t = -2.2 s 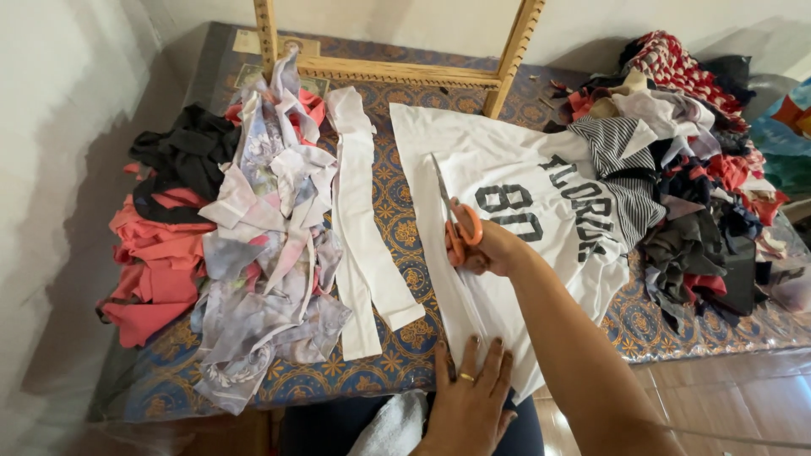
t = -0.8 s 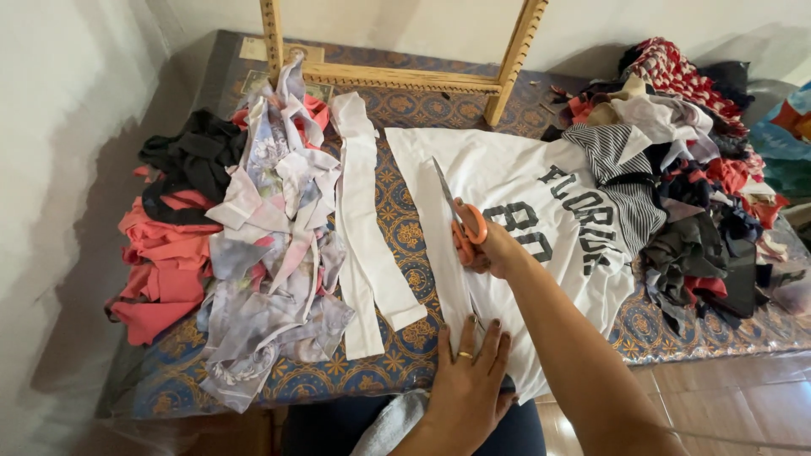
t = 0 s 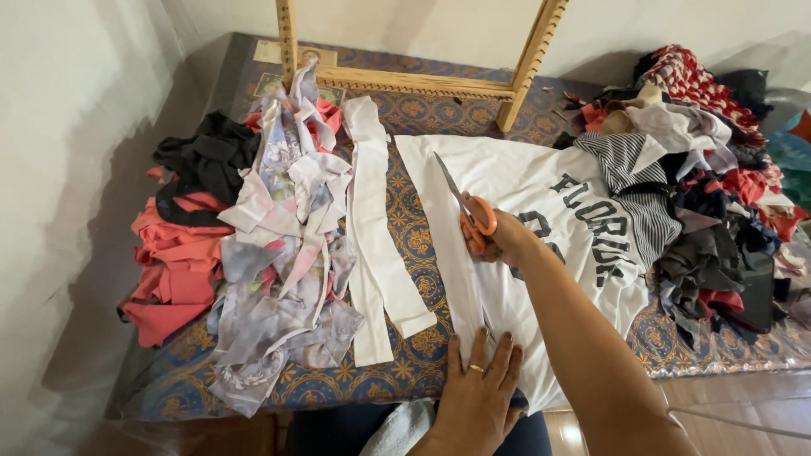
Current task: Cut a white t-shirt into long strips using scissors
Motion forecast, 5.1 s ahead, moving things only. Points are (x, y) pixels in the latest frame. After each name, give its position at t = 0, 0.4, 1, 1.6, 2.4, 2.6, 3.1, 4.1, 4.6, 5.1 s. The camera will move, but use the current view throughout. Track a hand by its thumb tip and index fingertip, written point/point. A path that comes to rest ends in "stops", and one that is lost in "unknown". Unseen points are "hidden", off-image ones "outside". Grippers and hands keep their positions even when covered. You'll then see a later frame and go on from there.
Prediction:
orange-handled scissors: (466, 206) (460, 206) (456, 210) (455, 213) (437, 191) (439, 191) (446, 176) (565, 194) (561, 206) (613, 244)
white Florida 80 t-shirt: (542, 238) (541, 244) (542, 241) (542, 241) (538, 240) (539, 237) (540, 236) (579, 262) (583, 244) (615, 276)
long white fabric strip: hidden hidden hidden hidden hidden hidden hidden (468, 315) (461, 240) (473, 242)
left hand: (524, 410)/(520, 349) (526, 438)/(522, 375) (518, 394)/(507, 354) (507, 345)/(495, 294) (508, 346)/(496, 295) (510, 344)/(497, 294) (510, 345)/(499, 294) (494, 265)/(483, 232) (494, 319)/(496, 314) (501, 356)/(507, 344)
right hand: (468, 190)/(465, 232) (465, 183)/(459, 238) (461, 205)/(457, 235) (454, 205)/(456, 246) (442, 173)/(440, 226) (444, 173)/(442, 215) (453, 168)/(441, 196) (552, 197)/(531, 212) (541, 212)/(538, 221) (592, 246)/(574, 257)

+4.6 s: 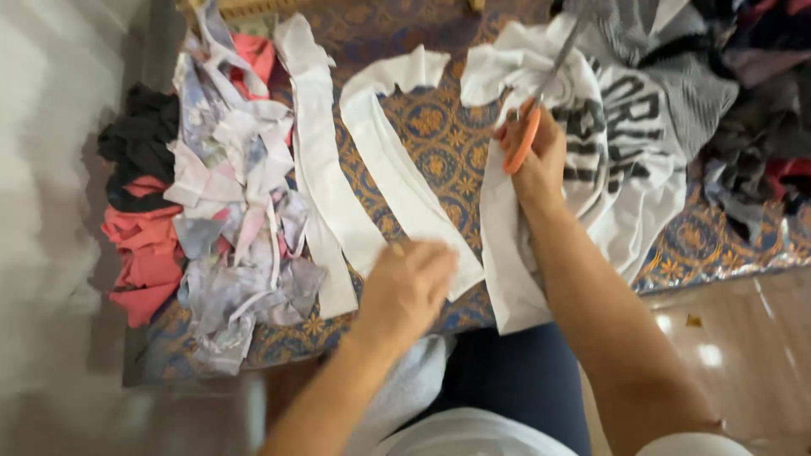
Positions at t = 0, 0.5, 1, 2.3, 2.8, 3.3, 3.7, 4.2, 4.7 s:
orange-handled scissors: (536, 104) (555, 162) (543, 336) (512, 376) (515, 383) (504, 379) (496, 379) (505, 378) (516, 400)
white Florida 80 t-shirt: (589, 142) (612, 189) stops
long white fabric strip: (399, 180) (401, 184) (430, 209) (435, 212) (444, 213) (442, 211) (441, 213) (451, 218) (452, 220)
left hand: (448, 263)/(451, 257) (450, 305)/(455, 291) (450, 281)/(445, 242) (474, 297)/(459, 283) (463, 283)/(459, 285) (462, 283)/(456, 293) (453, 283)/(449, 293) (463, 303)/(484, 281) (455, 307)/(468, 297)
right hand: (509, 118)/(509, 130) (519, 171)/(510, 185) (543, 356)/(527, 366) (510, 415)/(512, 411) (523, 437)/(514, 416) (506, 426)/(501, 418) (501, 432)/(508, 434) (532, 449)/(502, 430) outside

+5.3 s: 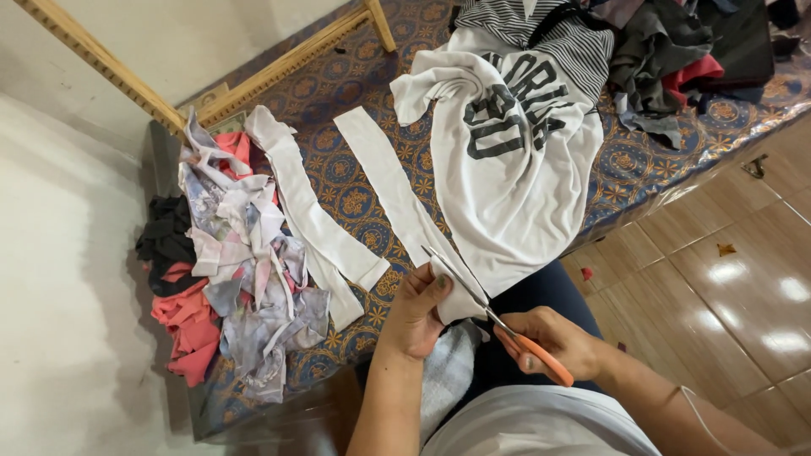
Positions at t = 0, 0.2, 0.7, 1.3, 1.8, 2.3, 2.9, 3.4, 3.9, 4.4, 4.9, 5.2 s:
orange-handled scissors: (494, 318) (491, 313) (489, 312) (491, 246) (677, 36) (615, 119) (612, 110) (614, 105) (610, 109) (623, 97) (554, 68) (535, 96)
white Florida 80 t-shirt: (514, 137) (514, 137) (514, 137) (514, 137) (514, 137) (514, 137) (514, 137) (509, 126) (479, 123) (426, 120) (421, 120) (418, 119)
long white fabric strip: (404, 213) (402, 211) (405, 218) (406, 223) (405, 224) (207, 190) (290, 178) (315, 195) stops
left hand: (448, 284)/(453, 273) (457, 292)/(461, 288) (466, 305)/(466, 300) (464, 304)/(462, 282) (441, 304)/(439, 299) (77, 175)/(21, 179) (249, 73)/(220, 40) (418, 120)/(405, 107) (430, 108)/(389, 88) (396, 114)/(372, 87) (478, 140)/(473, 98) (485, 134)/(453, 100)
right hand: (512, 367)/(518, 357) (513, 366)/(504, 351) (507, 351)/(503, 346) (494, 293)/(495, 283) (636, 51)/(642, 53) (594, 123)/(602, 124) (584, 128)/(592, 126) (577, 131)/(588, 128) (573, 128)/(581, 128) (582, 126)/(592, 123) (546, 108)/(558, 103) (533, 102)/(542, 108)

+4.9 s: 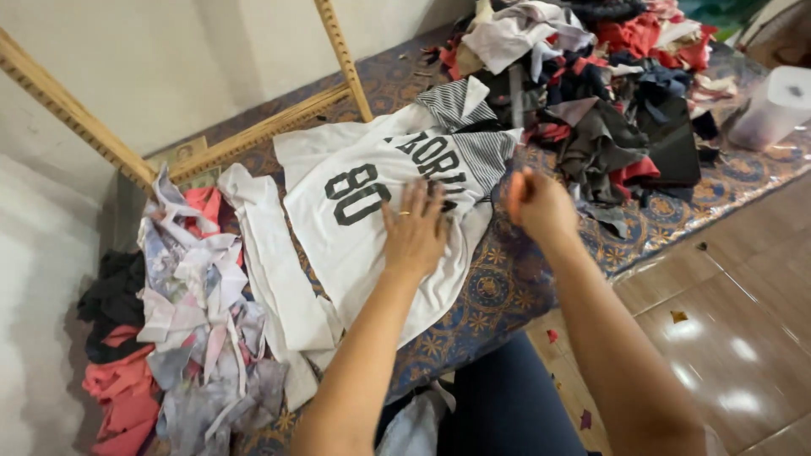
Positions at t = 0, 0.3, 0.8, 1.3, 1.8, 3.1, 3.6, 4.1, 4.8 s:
orange-handled scissors: (517, 165) (498, 188) (585, 226) (489, 223) (512, 441) (456, 399) (451, 395) (450, 383) (438, 369)
white Florida 80 t-shirt: (387, 209) (386, 208) (405, 212) (385, 221) (391, 224) stops
left hand: (446, 222)/(443, 185) (452, 218)/(425, 184) (442, 226)/(430, 192) (442, 400)/(410, 352) (403, 363)/(402, 351) (410, 357)/(411, 357) (413, 365)/(417, 368) (415, 367)/(417, 369) (417, 375)/(416, 375)
right hand: (509, 198)/(521, 194) (496, 194)/(505, 199) (550, 231)/(570, 224) (459, 261)/(471, 251) outside (452, 419)/(471, 442) (448, 415)/(461, 440) (450, 399)/(466, 431) (435, 368)/(447, 412)

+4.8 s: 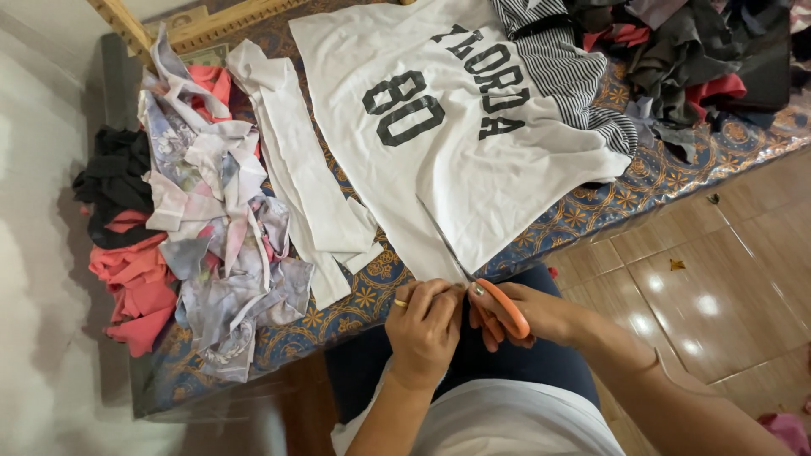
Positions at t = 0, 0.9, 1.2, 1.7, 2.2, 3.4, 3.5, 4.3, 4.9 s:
orange-handled scissors: (475, 286) (479, 279) (477, 277) (460, 252) (452, 246) (429, 220) (429, 223) (410, 204) (401, 193)
left hand: (458, 291)/(460, 291) (453, 278)/(453, 272) (463, 286)/(462, 273) (459, 293)/(465, 277) (461, 293)/(460, 270) (458, 299)/(461, 275) stops
right hand: (475, 286)/(480, 329) (482, 291)/(496, 329) (483, 291)/(490, 321) (472, 270)/(477, 301) (460, 254)/(469, 284) (430, 219)/(449, 264) (430, 224)/(446, 259) (405, 196)/(432, 249) (397, 183)/(418, 230)

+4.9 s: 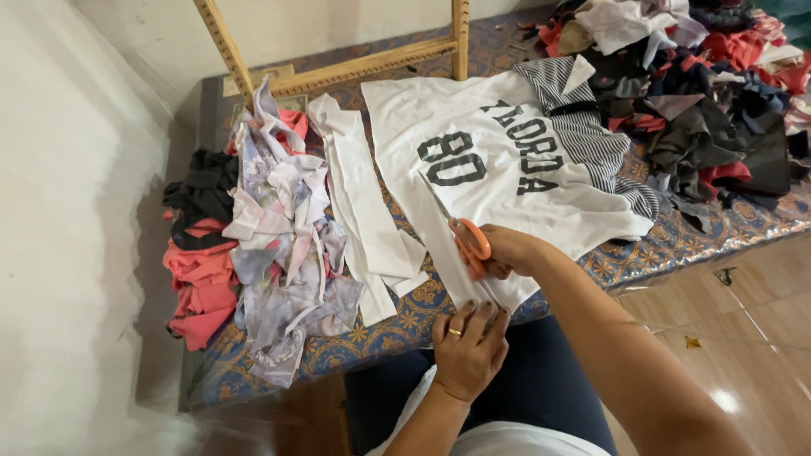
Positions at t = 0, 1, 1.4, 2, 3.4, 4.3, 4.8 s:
orange-handled scissors: (457, 228) (448, 215) (453, 223) (447, 210) (429, 190) (436, 194) (436, 195)
left hand: (500, 328)/(506, 306) (502, 335)/(504, 312) (511, 325)/(502, 297) (512, 347)/(513, 319) (506, 346)/(510, 324) (518, 340)/(503, 288) (522, 349)/(508, 291)
right hand: (455, 219)/(467, 262) (449, 207)/(459, 244) (453, 213)/(465, 264) (448, 193)/(453, 249) (427, 171)/(435, 228) (436, 177)/(440, 233) (435, 183)/(446, 224)

